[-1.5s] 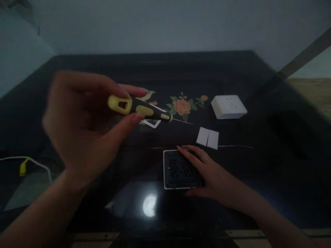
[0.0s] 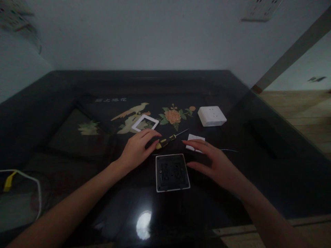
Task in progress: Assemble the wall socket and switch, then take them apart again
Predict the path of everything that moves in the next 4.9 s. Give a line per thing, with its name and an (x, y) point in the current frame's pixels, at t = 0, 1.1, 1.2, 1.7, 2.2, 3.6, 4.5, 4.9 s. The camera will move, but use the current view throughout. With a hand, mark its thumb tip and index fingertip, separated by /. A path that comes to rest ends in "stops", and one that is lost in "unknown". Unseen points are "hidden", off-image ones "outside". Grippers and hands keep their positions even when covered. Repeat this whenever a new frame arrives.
white switch rocker: (192, 141) (191, 148) (186, 160) (194, 154) (181, 171) (178, 171) stops
left hand: (157, 141)/(161, 138) (154, 168)/(161, 165) (155, 170)/(163, 167) (166, 194)/(167, 164) (165, 193)/(169, 164) (166, 187)/(177, 173) (165, 187)/(177, 173) (165, 187)/(175, 171)
right hand: (187, 162)/(181, 142) (189, 161)/(184, 140) (187, 175)/(179, 149) (200, 163)/(194, 142) (183, 186)/(179, 164) (177, 177)/(173, 158) stops

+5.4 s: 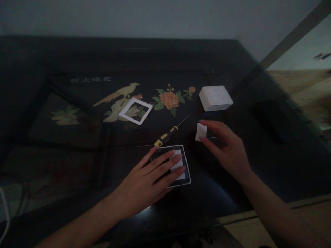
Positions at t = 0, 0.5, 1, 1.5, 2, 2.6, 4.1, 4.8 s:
white switch rocker: (201, 132) (200, 133) (159, 177) (161, 180) (158, 170) (162, 166) stops
left hand: (168, 182)/(184, 169) (165, 181)/(180, 169) (159, 178)/(156, 152) (163, 187)/(166, 163) (161, 181)/(160, 160) (161, 176)/(162, 164) (163, 162)/(168, 153) (161, 162)/(165, 154)
right hand: (201, 138)/(198, 123) (196, 141)/(196, 123) (161, 196)/(150, 180) (162, 178)/(172, 183) (179, 161)/(174, 166) (188, 156)/(182, 157) (179, 162)/(171, 153) (178, 163)/(170, 152)

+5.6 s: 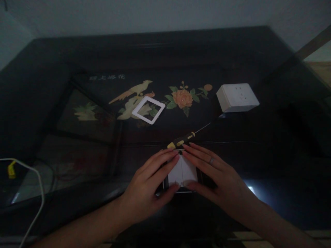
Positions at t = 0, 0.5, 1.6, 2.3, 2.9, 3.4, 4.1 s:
white square switch frame: (148, 110) (148, 110) (148, 111) (177, 155) (180, 161) (178, 177) (183, 178)
left hand: (174, 182)/(180, 159) (174, 181)/(181, 157) (153, 123)/(144, 103) (142, 140)/(180, 162) (156, 146)/(158, 140) (161, 149)/(168, 148) (169, 198)/(172, 154)
right hand: (187, 179)/(182, 155) (185, 180)/(180, 154) (185, 136)/(178, 130) (210, 150)/(198, 154) (200, 175)/(197, 168) (195, 197)/(184, 154) (197, 194)/(192, 167)

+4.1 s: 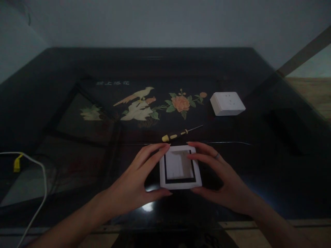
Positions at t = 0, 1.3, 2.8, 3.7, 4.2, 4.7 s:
right hand: (193, 185)/(188, 158) (188, 181)/(185, 146) (188, 185)/(184, 146) (188, 178)/(185, 148) stops

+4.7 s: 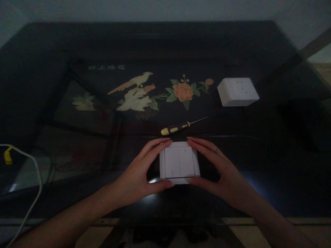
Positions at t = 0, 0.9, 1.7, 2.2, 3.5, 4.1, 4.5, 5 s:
switch base with black mechanism: (179, 163) (180, 163) (179, 162) (179, 162) (178, 165) (189, 161) (238, 127) (249, 118)
white switch rocker: (186, 161) (186, 161) (186, 161) (186, 161) (186, 161) (197, 159) (248, 123) (258, 115)
white switch rocker: (172, 162) (172, 162) (172, 162) (172, 162) (172, 162) (182, 159) (231, 123) (242, 115)
white square switch frame: (179, 162) (180, 162) (179, 159) (179, 159) (178, 163) (189, 160) (239, 124) (249, 116)
left hand: (172, 182)/(174, 144) (173, 179)/(173, 143) (173, 177)/(173, 141) (172, 178)/(174, 141) (157, 195)/(153, 156) (177, 187)/(170, 152) (236, 145)/(218, 114) (246, 132)/(233, 106)
right hand: (189, 177)/(187, 143) (187, 176)/(185, 141) (186, 177)/(182, 139) (187, 174)/(182, 140) (194, 185)/(199, 153) (202, 177)/(204, 149) (258, 132)/(252, 117) (263, 120)/(259, 108)

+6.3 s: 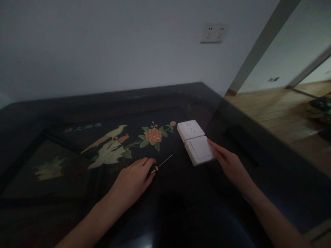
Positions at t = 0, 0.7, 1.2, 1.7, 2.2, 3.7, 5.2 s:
yellow and black screwdriver: (153, 172) (177, 151) (180, 149) (180, 150) (177, 147) stops
left hand: (152, 171)/(156, 165) (181, 146)/(179, 142) (182, 144)/(181, 143) (181, 146)/(182, 140) (136, 182)/(139, 187) (146, 208)/(139, 214) (149, 215)/(141, 220)
right hand: (212, 150)/(207, 140) (197, 164)/(198, 144) (203, 161)/(199, 146) (204, 160)/(199, 145) (206, 159)/(203, 147) (156, 198)/(162, 208) (154, 212)/(161, 215)

